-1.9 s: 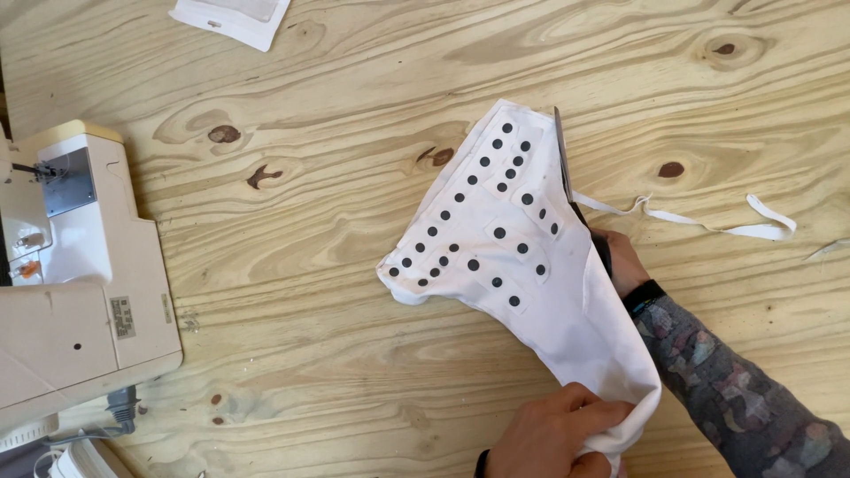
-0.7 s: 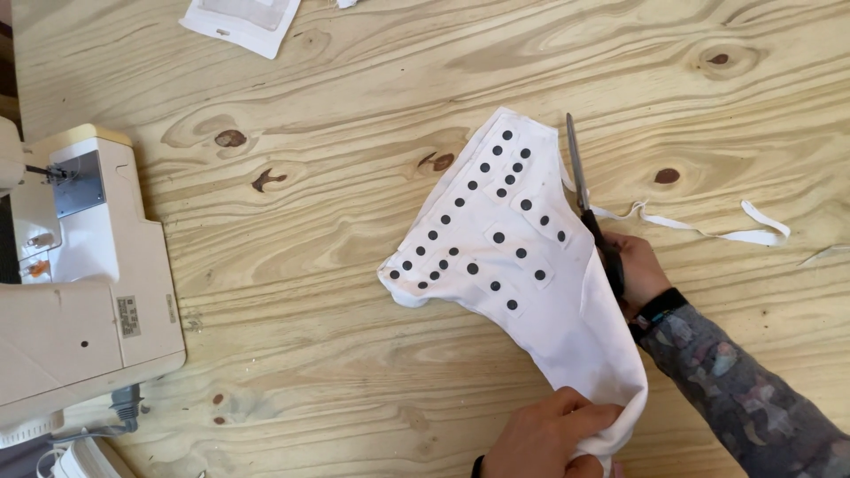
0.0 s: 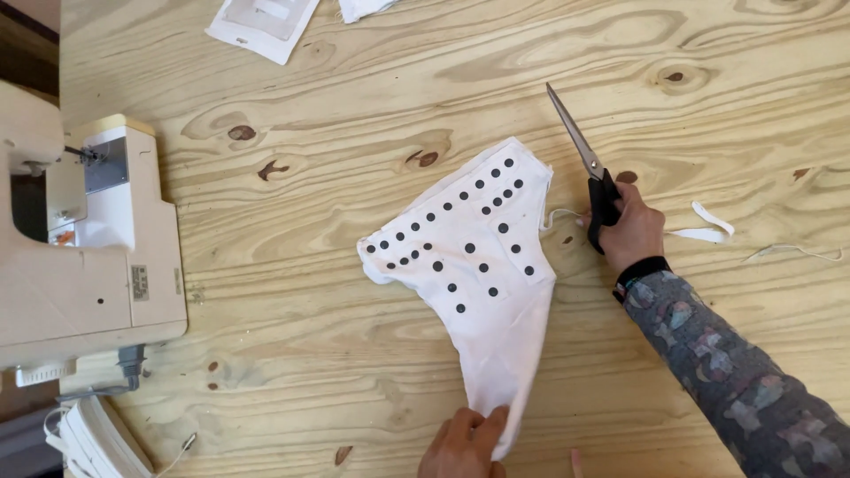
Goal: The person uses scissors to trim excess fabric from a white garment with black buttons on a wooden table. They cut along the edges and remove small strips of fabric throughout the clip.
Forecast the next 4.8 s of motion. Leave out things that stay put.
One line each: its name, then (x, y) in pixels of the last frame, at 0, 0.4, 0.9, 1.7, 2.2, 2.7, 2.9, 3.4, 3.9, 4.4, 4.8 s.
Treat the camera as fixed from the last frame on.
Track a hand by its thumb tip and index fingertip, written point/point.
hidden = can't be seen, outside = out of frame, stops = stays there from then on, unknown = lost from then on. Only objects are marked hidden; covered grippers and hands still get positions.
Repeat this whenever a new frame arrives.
white garment with black buttons: (486, 276) (469, 292) (473, 302) (465, 305) stops
black-handled scissors: (596, 173) (699, 141) (698, 197) (695, 303) (645, 293) (677, 296) (722, 307) (704, 328) (629, 318) (620, 300) (598, 281)
long white fabric strip: (693, 232) (628, 200) (760, 213) stops
small thin white fabric scrap: hidden hidden hidden hidden hidden (547, 231) (697, 200) (765, 203) stops
left hand: (487, 468)/(505, 409) outside/(476, 432) (544, 395)/(541, 373) (577, 209)/(585, 211) (548, 234)/(567, 205) (543, 249)/(548, 232) (683, 200)/(698, 197) (570, 264)/(565, 231) (553, 242)/(543, 209) (537, 254)/(540, 237) (539, 244)/(536, 230)
right hand: (581, 219)/(612, 186) (679, 188)/(705, 169) (810, 234)/(820, 227) (674, 343)/(678, 331) (634, 336)/(635, 323) (662, 337)/(663, 323) (696, 346)/(699, 334) (688, 372)/(688, 357) (644, 356)/(623, 352) (636, 331)/(616, 334) (604, 315)/(600, 320)

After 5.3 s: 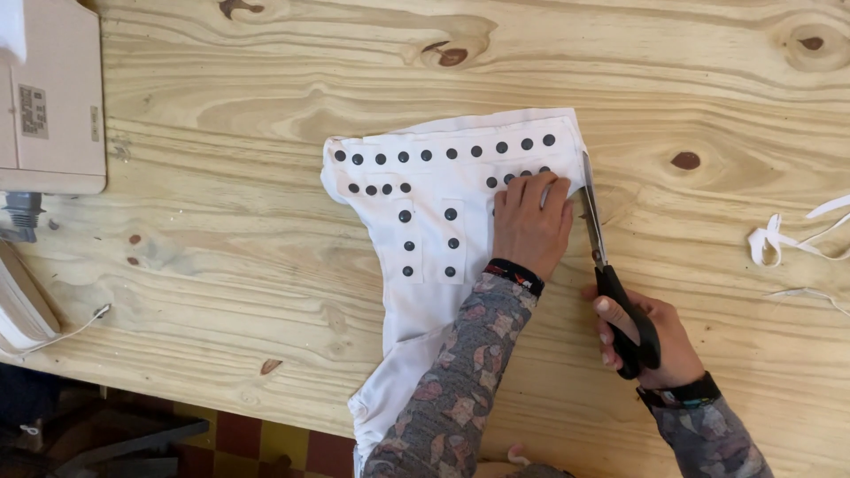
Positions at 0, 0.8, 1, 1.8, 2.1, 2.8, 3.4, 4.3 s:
black-handled scissors: (600, 262) (599, 254) (602, 259) (602, 253) (602, 253) (600, 238) stops
left hand: (566, 199)/(566, 185) (559, 189)/(561, 197) (556, 188)/(562, 198) (559, 188)/(565, 196) (559, 188)/(564, 195) (555, 188)/(562, 197) stops
right hand: (597, 299)/(583, 299) (594, 292)/(582, 293) (595, 298)/(586, 295) (592, 297)/(587, 295) (589, 301)/(589, 299) (593, 273)/(588, 282) (600, 273)/(592, 281) (585, 280)/(594, 287)

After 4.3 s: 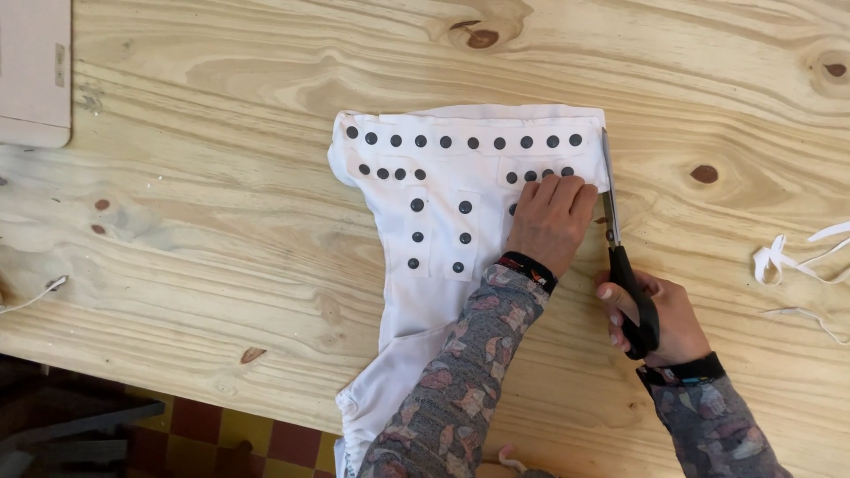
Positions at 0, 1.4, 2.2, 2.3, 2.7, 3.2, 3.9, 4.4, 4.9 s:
black-handled scissors: (614, 240) (617, 218) (613, 214) (612, 213) (616, 213) (676, 213) (720, 81) (740, 86) (769, 111)
short white fabric strip: hidden hidden hidden hidden (606, 143) (606, 143) (658, 159) (684, 167) (736, 189)
left hand: (573, 189)/(586, 197) (581, 185)/(586, 197) (575, 183)/(584, 196) (581, 182)/(582, 194) (579, 185)/(584, 190) (568, 185)/(583, 198) (524, 375)/(522, 374) (416, 398)/(418, 390) (391, 378)/(369, 352)
right hand: (595, 284)/(601, 292) (613, 248)/(603, 266) (597, 252)/(615, 272) (597, 253)/(618, 272) (600, 257)/(619, 275) (657, 238)/(646, 256) (637, 145)/(713, 135) (698, 156)/(733, 132) (707, 177)/(764, 160)

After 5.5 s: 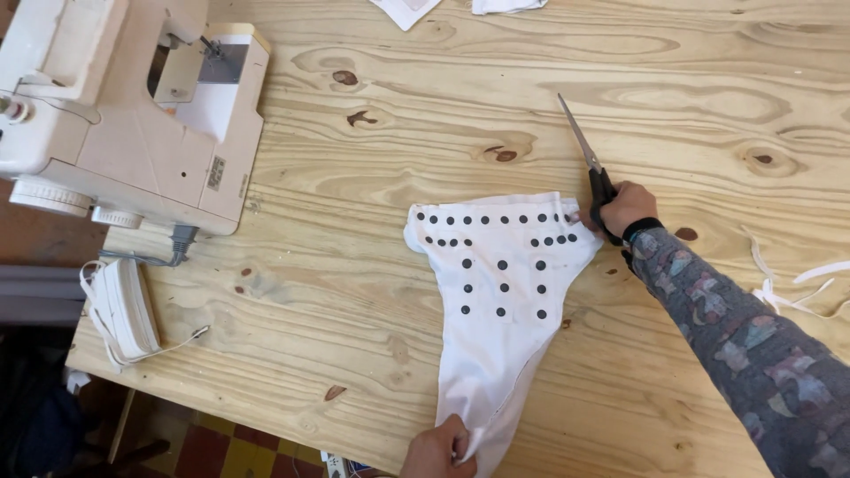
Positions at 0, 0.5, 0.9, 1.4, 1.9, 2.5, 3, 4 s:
white garment with black buttons: (502, 303) (480, 181) (498, 254) (477, 281) (451, 275) (451, 275) (480, 284) (477, 286)
black-handled scissors: (594, 166) (836, 25) (735, 280) (703, 373) (729, 434) (675, 428) (667, 432) (673, 467)
left hand: (463, 455)/(455, 451) (288, 239)/(282, 270) (325, 316)/(330, 332) (390, 353)/(399, 337) (566, 234)/(578, 191) (581, 258)/(589, 192) (589, 373)/(574, 351) (619, 370)/(592, 368)
right hand: (578, 218)/(601, 210) (716, 93)/(773, 89) (648, 303)/(687, 310) (655, 394)/(673, 395) (686, 455)/(697, 457) (657, 477)/(656, 453) outside/(650, 461) outside

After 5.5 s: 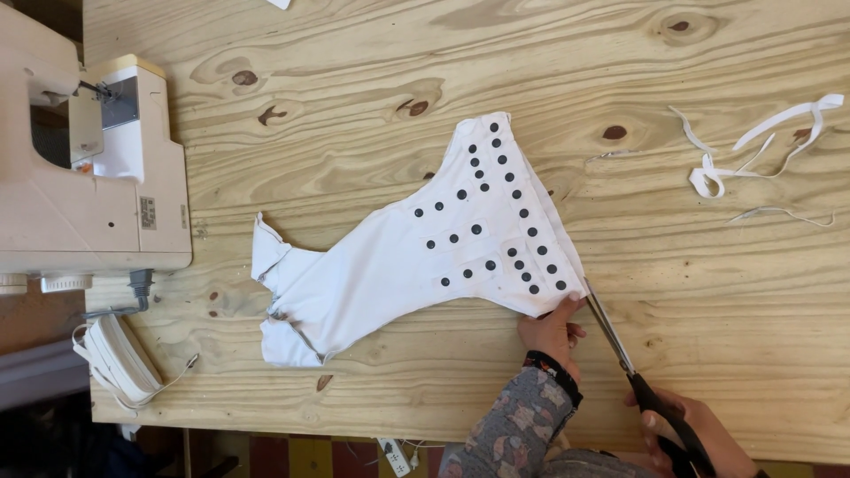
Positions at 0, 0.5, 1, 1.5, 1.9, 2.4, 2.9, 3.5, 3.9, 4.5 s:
black-handled scissors: (628, 368) (608, 347) (611, 342) (612, 345) (615, 343) (625, 350) (649, 332) (607, 238) (602, 219) (584, 236)
left hand: (576, 290)/(563, 290) (573, 292)/(562, 292) (575, 300)/(564, 302) (574, 296)/(562, 290) (612, 319)/(603, 333) (555, 282)/(569, 277) (552, 281)/(566, 281) (546, 282)/(554, 288) (554, 302)/(561, 294) (564, 291)/(553, 282)
right hand: (642, 415)/(625, 406) (613, 392)/(605, 383) (619, 380)/(606, 379) (623, 382)/(605, 379) (636, 379)/(608, 378) (645, 387)/(615, 382) (640, 370)/(629, 361) (583, 287)/(598, 264) (582, 272)/(592, 245) (581, 286)/(587, 259)

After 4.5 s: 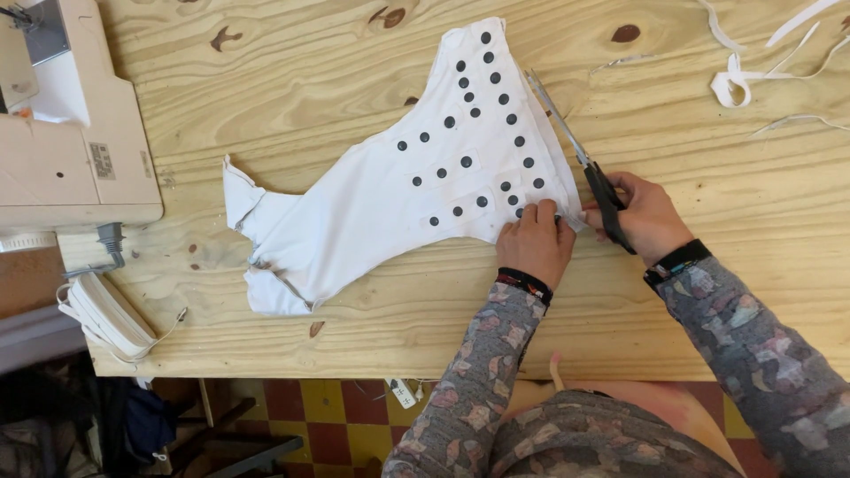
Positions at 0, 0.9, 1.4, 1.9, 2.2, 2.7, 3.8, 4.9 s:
black-handled scissors: (586, 162) (582, 162) (596, 159) (588, 162) (591, 161) (593, 161) (649, 248) (602, 281)
left hand: (563, 223)/(552, 215) (557, 228)/(559, 221) (553, 227)/(554, 221) (568, 232)/(567, 229) (562, 228)/(562, 228) (564, 230)/(566, 229) (560, 229)/(551, 240) (573, 229)/(561, 250)
right hand: (582, 217)/(588, 188) (575, 218)/(582, 192) (589, 216)/(598, 190) (580, 220)/(591, 192) (584, 220)/(596, 193) (584, 219)/(597, 194) (635, 295)/(629, 279) (601, 324)/(595, 318)

